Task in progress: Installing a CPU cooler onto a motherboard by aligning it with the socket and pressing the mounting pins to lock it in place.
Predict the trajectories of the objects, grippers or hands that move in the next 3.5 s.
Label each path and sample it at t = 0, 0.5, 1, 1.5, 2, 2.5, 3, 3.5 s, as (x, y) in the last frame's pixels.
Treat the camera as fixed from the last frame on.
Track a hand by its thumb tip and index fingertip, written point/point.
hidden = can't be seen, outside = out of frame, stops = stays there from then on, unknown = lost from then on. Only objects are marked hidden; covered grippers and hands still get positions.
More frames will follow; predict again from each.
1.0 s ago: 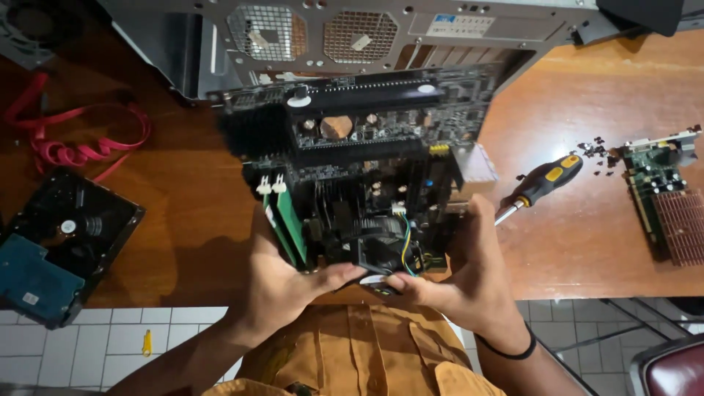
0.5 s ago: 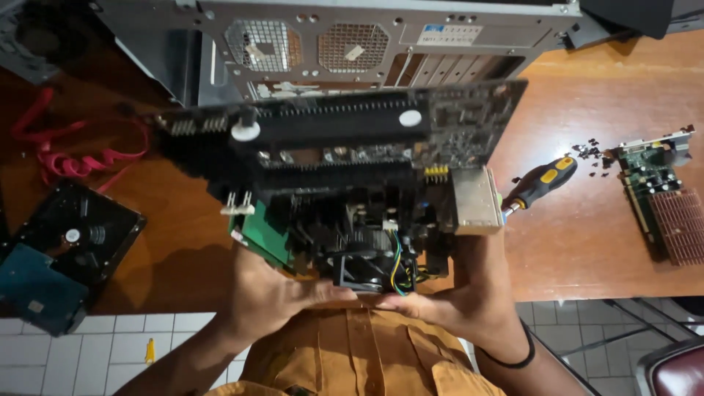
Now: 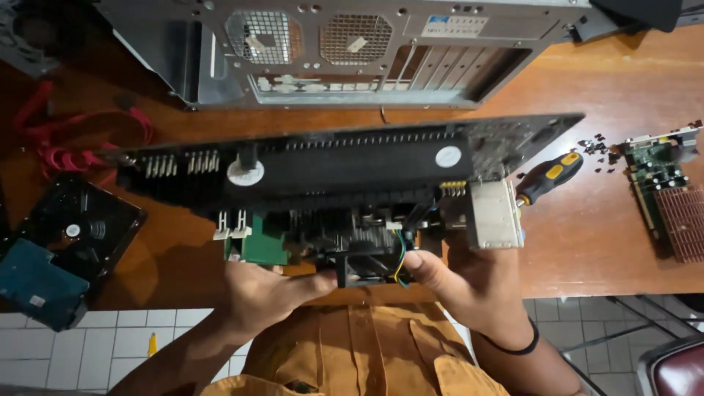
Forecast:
black motherboard with CPU cooler: (354, 204) (357, 168) (362, 187) (365, 188) (371, 202) (369, 199) (364, 197) (364, 197)
left hand: (317, 281)/(339, 240) (354, 247)/(305, 188) (356, 233)/(278, 196) (366, 221)/(296, 196) (374, 221)/(304, 198) (374, 220)/(305, 190) (312, 212)/(282, 193) (151, 34)/(120, 7)
right hand: (412, 255)/(445, 193) (411, 217)/(409, 176) (398, 215)/(423, 210) (398, 208)/(437, 198) (401, 214)/(431, 185) (398, 209)/(425, 186) (427, 195)/(432, 166) (547, 39)/(566, 3)

